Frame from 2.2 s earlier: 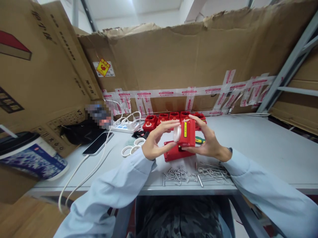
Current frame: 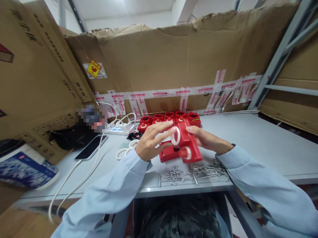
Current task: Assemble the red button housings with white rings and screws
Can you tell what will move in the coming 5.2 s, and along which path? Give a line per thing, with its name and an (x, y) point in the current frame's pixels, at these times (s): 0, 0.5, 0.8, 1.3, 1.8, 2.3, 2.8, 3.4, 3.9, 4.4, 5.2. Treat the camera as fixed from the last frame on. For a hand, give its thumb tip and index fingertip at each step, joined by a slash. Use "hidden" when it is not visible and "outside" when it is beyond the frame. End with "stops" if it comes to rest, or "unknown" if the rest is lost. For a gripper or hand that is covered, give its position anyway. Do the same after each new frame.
red housing cover with white ring: (186, 141) (188, 121) (189, 121) (187, 130) (185, 133) (184, 135) (184, 137) (185, 135) (187, 128) (185, 129) (185, 131)
black square plastic insert: hidden (149, 137) (149, 137) (149, 137) (149, 138) (168, 136) (173, 143) (176, 143) stops
left hand: (170, 142)/(176, 130) (127, 142)/(127, 137) (125, 143)/(125, 140) (137, 133)/(138, 131) (150, 142)/(152, 135) (166, 143)/(168, 133) (172, 150)/(175, 141) (170, 163)/(172, 134) (150, 139)/(153, 129) (129, 146)/(127, 140) (132, 147)/(130, 142)
right hand: (184, 128)/(176, 132) (182, 130)/(189, 112) (183, 129)/(190, 114) (187, 135)/(192, 126) (185, 138)/(191, 131) (184, 142)/(191, 134) (182, 142)/(190, 135) (182, 140)/(191, 133) (184, 132)/(194, 127) (184, 134)/(192, 128) (183, 136)/(192, 130)

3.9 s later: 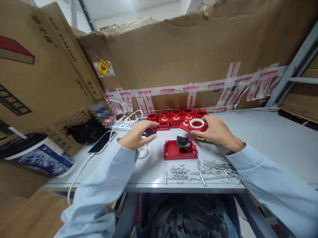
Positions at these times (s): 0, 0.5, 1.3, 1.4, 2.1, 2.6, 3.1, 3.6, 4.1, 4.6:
clear glass disc: hidden hidden (132, 140) (131, 139) (182, 137) (183, 139) stops
left hand: (156, 136)/(159, 126) (136, 142)/(134, 137) (139, 144)/(137, 139) (137, 143)/(135, 138) (184, 144)/(186, 131) (182, 145)/(185, 132) (183, 145)/(186, 133) (183, 145)/(186, 134) (183, 150)/(186, 131) (181, 146)/(185, 133)

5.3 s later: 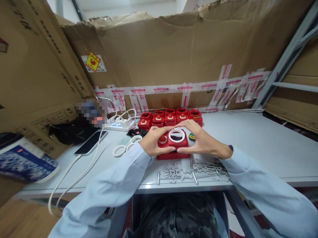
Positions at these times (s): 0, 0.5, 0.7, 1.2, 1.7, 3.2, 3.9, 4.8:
left hand: (175, 150)/(176, 129) (175, 152)/(176, 132) (175, 152)/(176, 133) (175, 153)/(175, 134) (175, 153)/(175, 133) (175, 155)/(176, 136) (177, 158)/(176, 140) (178, 157)/(175, 140)
right hand: (179, 151)/(175, 129) (181, 151)/(175, 141) (182, 151)/(176, 142) (183, 151)/(177, 142) (182, 149)/(177, 142) (182, 149)/(176, 144) (183, 152)/(176, 136) (189, 134)/(187, 124)

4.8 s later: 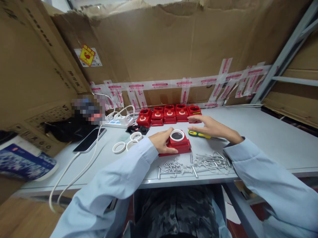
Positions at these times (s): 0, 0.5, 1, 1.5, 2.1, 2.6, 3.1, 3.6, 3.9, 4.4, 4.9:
green and yellow screwdriver: (201, 135) (201, 120) (188, 135) (191, 134) (207, 113) (202, 114) (197, 115) (181, 113) stops
right hand: (189, 130)/(187, 120) (199, 124)/(202, 120) (180, 138)/(184, 135) (182, 135)/(188, 133) (199, 109)/(203, 111) (193, 112)/(197, 114) (189, 114)/(193, 116) (174, 111)/(176, 95) (172, 109)/(173, 100) (178, 108)/(174, 96) (175, 114)/(172, 100)

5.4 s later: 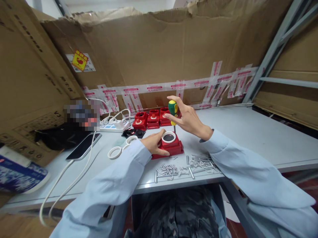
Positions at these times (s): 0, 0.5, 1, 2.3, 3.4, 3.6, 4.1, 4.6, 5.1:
green and yellow screwdriver: (173, 114) (176, 115) (176, 115) (177, 116) (178, 129) (178, 130) (179, 130) (189, 117) (188, 119)
right hand: (168, 116)/(168, 99) (171, 115)/(170, 99) (170, 117)/(169, 101) (170, 116)/(170, 101) (172, 132)/(175, 120) (172, 132)/(175, 121) (172, 133)/(175, 119) (182, 117)/(188, 104) (180, 119)/(186, 106)

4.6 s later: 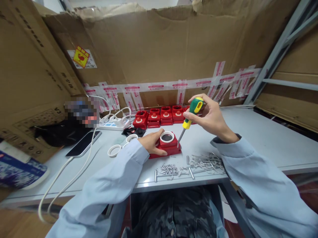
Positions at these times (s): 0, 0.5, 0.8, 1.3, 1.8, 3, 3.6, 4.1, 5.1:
green and yellow screwdriver: (191, 117) (189, 119) (186, 121) (186, 121) (181, 124) (180, 126) (181, 124) stops
right hand: (183, 117)/(189, 103) (181, 119)/(187, 106) (178, 123)/(183, 109) (178, 121)/(184, 109) (174, 122)/(174, 105) (174, 127)/(173, 109) (179, 129)/(174, 109) (180, 129)/(175, 107) (174, 127)/(177, 104)

